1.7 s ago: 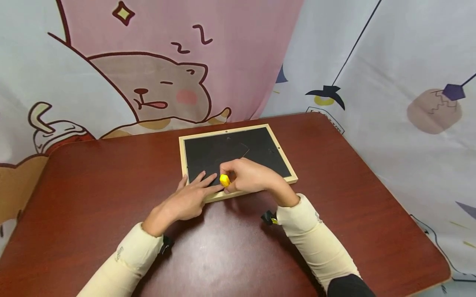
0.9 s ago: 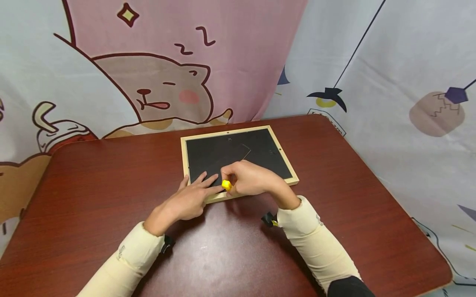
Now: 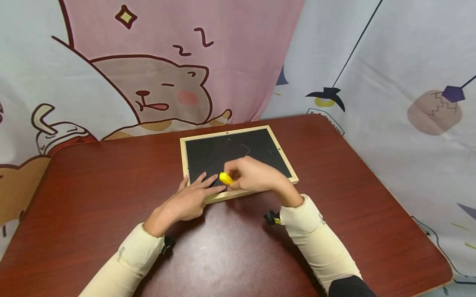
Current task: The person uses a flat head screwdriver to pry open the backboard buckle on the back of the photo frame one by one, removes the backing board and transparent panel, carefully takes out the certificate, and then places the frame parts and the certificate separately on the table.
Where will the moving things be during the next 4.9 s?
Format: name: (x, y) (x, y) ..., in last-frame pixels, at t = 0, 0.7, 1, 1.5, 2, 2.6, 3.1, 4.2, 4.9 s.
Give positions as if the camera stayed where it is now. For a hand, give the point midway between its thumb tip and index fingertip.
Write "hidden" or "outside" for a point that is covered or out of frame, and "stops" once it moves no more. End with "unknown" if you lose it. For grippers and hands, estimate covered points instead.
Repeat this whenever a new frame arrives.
yellow-handled screwdriver: (228, 181) (275, 136) (308, 132) (310, 142) (308, 157) (301, 165) (296, 169) (298, 174) (298, 174)
right hand: (235, 186) (276, 141) (308, 135) (312, 144) (310, 158) (303, 165) (302, 165) (283, 153) (286, 160)

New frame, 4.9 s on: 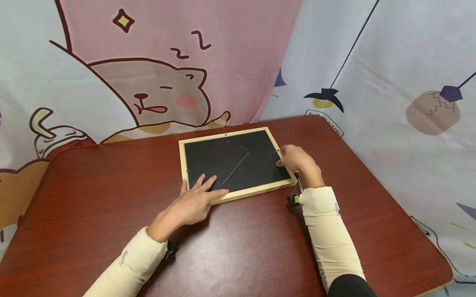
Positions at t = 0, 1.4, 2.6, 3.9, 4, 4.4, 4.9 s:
left hand: (222, 197) (205, 180) (190, 175) stops

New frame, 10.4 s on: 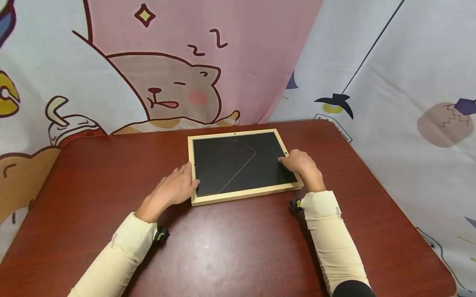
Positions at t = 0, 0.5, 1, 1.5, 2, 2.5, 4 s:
wooden photo frame: (244, 164) (244, 164) (244, 164) (244, 164) (242, 166) (229, 178) (216, 190)
black backing board with stand: (243, 163) (243, 163) (243, 163) (243, 163) (241, 164) (228, 176) (215, 188)
left hand: (199, 171) (211, 174) (225, 188) (226, 190) (222, 194) (207, 203) (204, 208)
right hand: (290, 161) (277, 154) (237, 175) (233, 178) (230, 181) (217, 193) (221, 192)

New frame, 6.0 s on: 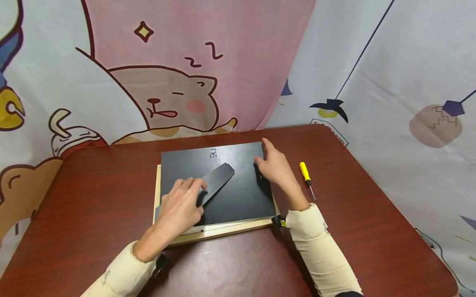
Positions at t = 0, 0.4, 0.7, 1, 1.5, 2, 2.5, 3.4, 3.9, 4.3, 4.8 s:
black backing board with stand: (216, 184) (216, 177) (220, 172) (230, 163) (234, 156) (233, 155) (228, 173) (229, 203) (235, 220) (238, 223) (230, 203)
left hand: (205, 198) (204, 194) (207, 187) (192, 166) (183, 161) (182, 161) (175, 159) (178, 166) (186, 173) (188, 176) (178, 161)
right hand: (263, 147) (267, 145) (271, 141) (284, 136) (293, 133) (292, 133) (286, 138) (256, 162) (246, 166) (244, 165) (255, 154)

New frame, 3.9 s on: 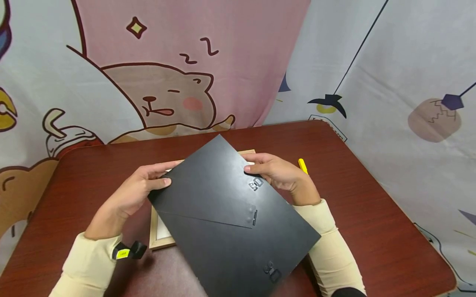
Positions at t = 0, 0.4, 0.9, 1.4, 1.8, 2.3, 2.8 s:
black backing board with stand: (233, 219) (236, 221) (227, 202) (225, 156) (226, 155) (224, 157) hidden
left hand: (183, 172) (185, 175) (175, 160) (178, 163) (174, 160) (170, 160) unknown
right hand: (243, 164) (241, 164) (252, 152) (270, 137) (270, 137) (276, 131) unknown

